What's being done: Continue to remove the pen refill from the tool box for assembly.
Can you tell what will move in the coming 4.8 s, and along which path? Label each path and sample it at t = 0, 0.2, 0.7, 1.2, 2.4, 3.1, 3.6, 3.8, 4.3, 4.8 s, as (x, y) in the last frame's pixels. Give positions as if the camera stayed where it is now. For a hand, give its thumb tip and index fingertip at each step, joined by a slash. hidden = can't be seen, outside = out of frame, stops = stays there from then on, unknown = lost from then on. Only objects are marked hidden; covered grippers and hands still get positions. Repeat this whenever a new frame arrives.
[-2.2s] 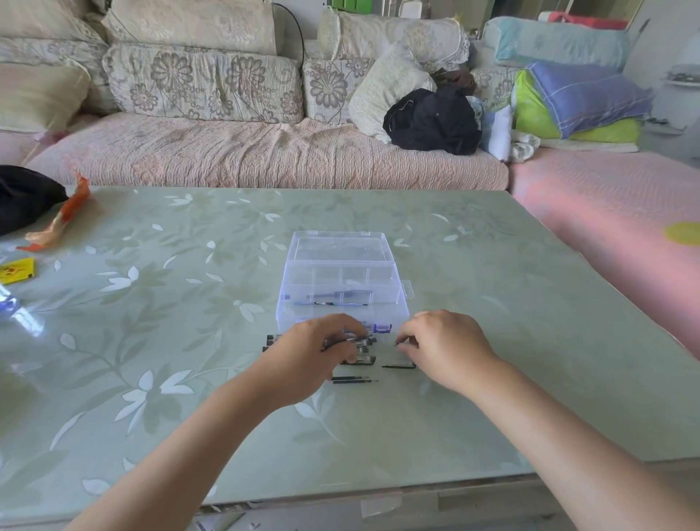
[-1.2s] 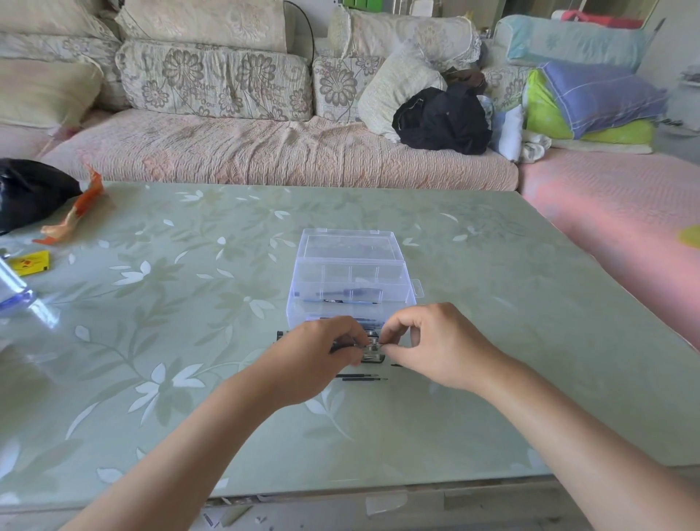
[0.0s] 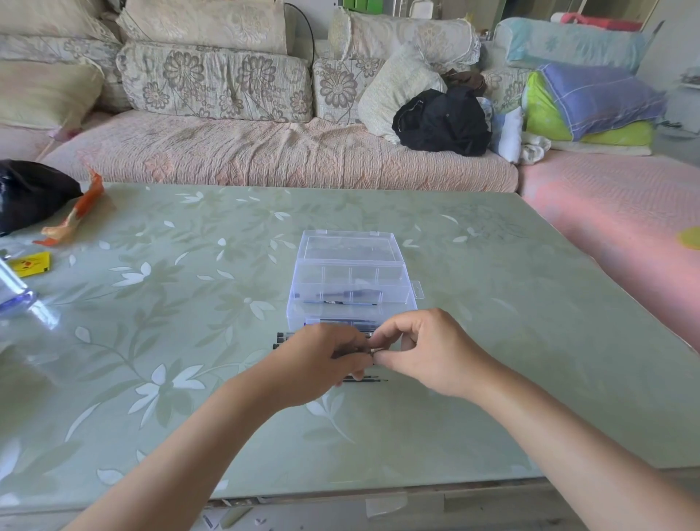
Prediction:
black gel pen with clear barrel: (346, 350) (345, 353) (345, 350) (348, 350) (351, 334) (359, 341) (359, 343) (357, 345) (343, 338) (358, 273)
clear pen cap with black clip: (411, 366) (411, 366) (411, 366) (411, 366) (411, 366) (419, 349) (407, 344) (398, 348) (373, 342) (383, 273)
small silver pen tip: (372, 349) (369, 350) (369, 352) (376, 351) (378, 337) (389, 346) hidden hidden hidden hidden
left hand: (369, 358)/(373, 362) (356, 364)/(372, 362) (360, 359)/(366, 354) (366, 358)/(366, 352) (362, 337)/(368, 338) (368, 346)/(375, 344) (366, 347)/(379, 349) (361, 348)/(372, 358) (343, 340)/(360, 338) (309, 308)/(317, 271)
right hand: (377, 354)/(376, 349) (370, 351)/(374, 350) (370, 351)/(381, 368) (372, 356)/(377, 349) (402, 328)/(395, 321) (416, 348)/(411, 343) (394, 350)/(390, 342) (391, 350)/(384, 347) (367, 345)/(363, 351) (377, 274)/(370, 272)

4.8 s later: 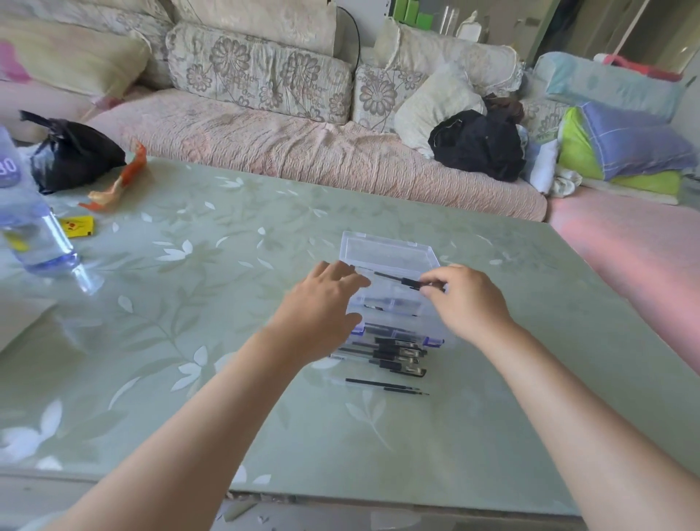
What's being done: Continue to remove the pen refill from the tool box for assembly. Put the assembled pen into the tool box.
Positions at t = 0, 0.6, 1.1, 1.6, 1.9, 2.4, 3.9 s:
black gel pen with clear barrel: (407, 281) (383, 285) (392, 296) stops
black gel pen with clear barrel: (387, 349) (387, 349) (387, 349) (388, 350) (385, 349) (399, 347) (413, 362)
left hand: (360, 310)/(370, 274) (367, 340)/(375, 308) (369, 326)/(383, 306) (368, 348)/(385, 335) (370, 344)/(386, 333) (402, 341)/(407, 347) (414, 363)/(405, 360)
right hand: (426, 285)/(418, 282) (397, 277)/(415, 292) (418, 298)/(407, 292) (413, 355)/(396, 342) (408, 352)/(404, 345) (415, 350)/(407, 346) (429, 371)/(426, 352)

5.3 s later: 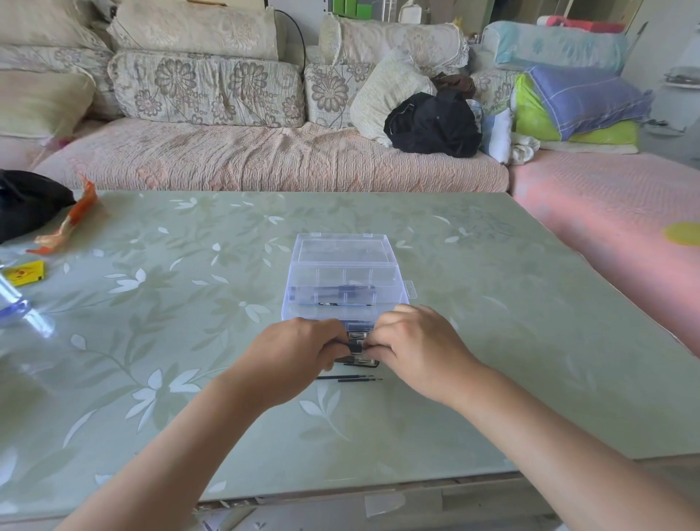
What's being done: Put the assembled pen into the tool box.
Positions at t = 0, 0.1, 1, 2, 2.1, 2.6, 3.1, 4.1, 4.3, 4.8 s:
black gel pen with clear barrel: (341, 348) (341, 348) (331, 342) (331, 341) (330, 342) (322, 351) (323, 353) (272, 335) stops
small silver pen tip: hidden hidden (372, 342) (370, 346) (371, 348) (405, 335) (393, 342) (399, 346) stops
left hand: (342, 341)/(339, 352) (341, 343)/(334, 356) (330, 336)/(325, 350) (340, 342)/(337, 340) (338, 343)/(335, 339) (330, 353)/(324, 350) (326, 352)/(324, 349) (276, 332)/(275, 337) (276, 332)/(275, 337) (282, 338)/(283, 337)
right hand: (364, 347)/(369, 354) (363, 351)/(365, 354) (376, 338)/(370, 342) (369, 341)/(368, 346) (370, 344)/(370, 348) (407, 337)/(401, 335) (394, 340)/(383, 335) (346, 317)/(341, 315) stops

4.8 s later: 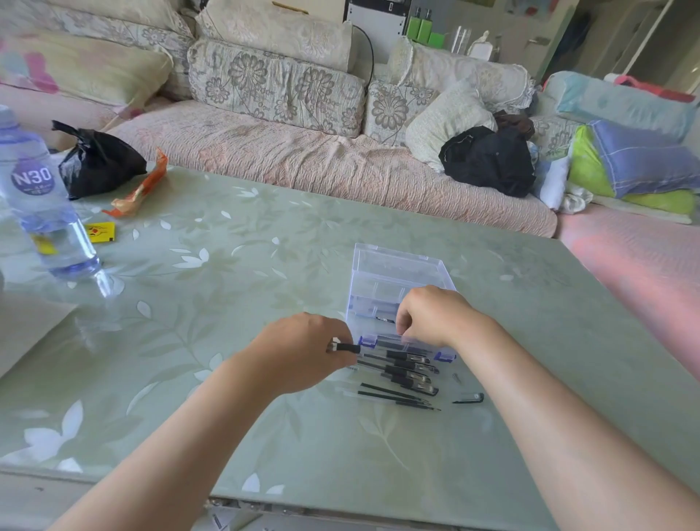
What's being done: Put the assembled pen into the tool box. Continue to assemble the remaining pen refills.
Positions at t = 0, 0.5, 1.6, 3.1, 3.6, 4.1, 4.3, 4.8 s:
black gel pen with clear barrel: (343, 347) (350, 335) (374, 346) (410, 363) (407, 356) (405, 363) (408, 365) (411, 373)
small silver pen tip: (457, 379) (457, 379) (457, 379) (459, 376) (450, 367) (442, 362) (438, 363) (430, 374)
thin black pen refill: (387, 320) (406, 312) (425, 351) hidden hidden hidden hidden hidden
left hand: (354, 347)/(351, 346) (352, 333)/(367, 329) (386, 348)/(405, 347) (415, 375)/(438, 368) (418, 359)/(431, 358) (418, 368)/(430, 366) (421, 370)/(435, 369) (424, 383)/(435, 386)
right hand: (407, 339)/(403, 335) (423, 312)/(410, 310) (458, 350)/(440, 350) (469, 378)/(468, 376) (462, 364)/(456, 366) (448, 366)/(453, 365) (446, 367)/(450, 364) (439, 374)/(441, 374)

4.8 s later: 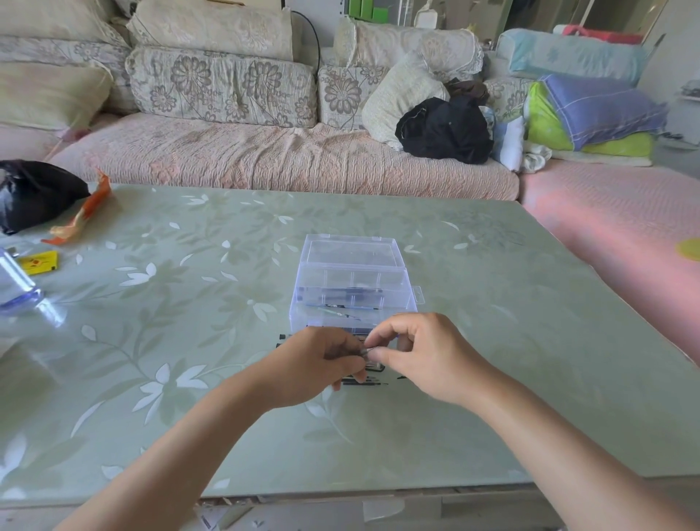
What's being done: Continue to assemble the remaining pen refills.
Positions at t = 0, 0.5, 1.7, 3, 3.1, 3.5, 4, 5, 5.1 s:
black gel pen with clear barrel: (346, 354) (342, 359) (341, 356) (351, 356) (352, 356) (353, 351) (347, 350) (350, 283) (348, 283)
clear pen cap with black clip: (402, 378) hidden hidden (401, 360) (401, 359) (399, 346) (379, 349) (374, 276) (373, 277)
left hand: (359, 362)/(370, 363) (357, 370)/(359, 373) (354, 357)/(343, 382) (358, 359)/(364, 355) (360, 358)/(364, 357) (357, 354)/(355, 373) (349, 348)/(356, 351) (319, 338)/(329, 299) (319, 338)/(328, 299)
right hand: (371, 351)/(371, 350) (365, 362)/(371, 367) (371, 355)/(370, 361) (401, 364)/(399, 359) (401, 363)/(397, 358) (389, 354)/(385, 347) (372, 353)/(372, 364) (366, 275)/(359, 274) (360, 275)/(355, 279)

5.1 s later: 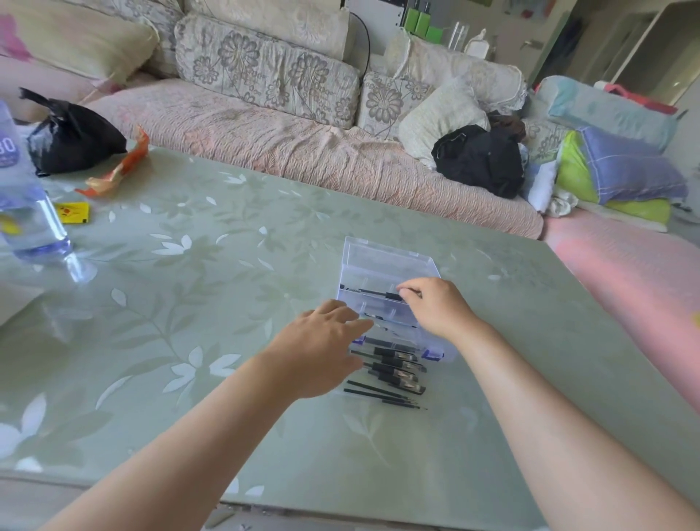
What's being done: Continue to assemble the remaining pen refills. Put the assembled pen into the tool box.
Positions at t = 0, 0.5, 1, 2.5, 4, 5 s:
left hand: (366, 349)/(378, 310) (371, 346)/(384, 340) (374, 369)/(385, 365) (396, 373)/(395, 384) (407, 370)/(410, 359) (412, 365)/(402, 363)
right hand: (406, 290)/(397, 293) (405, 325)/(396, 324) (418, 379)/(413, 378) (411, 375)/(414, 384) (431, 373)/(423, 381) (425, 380)/(428, 378)

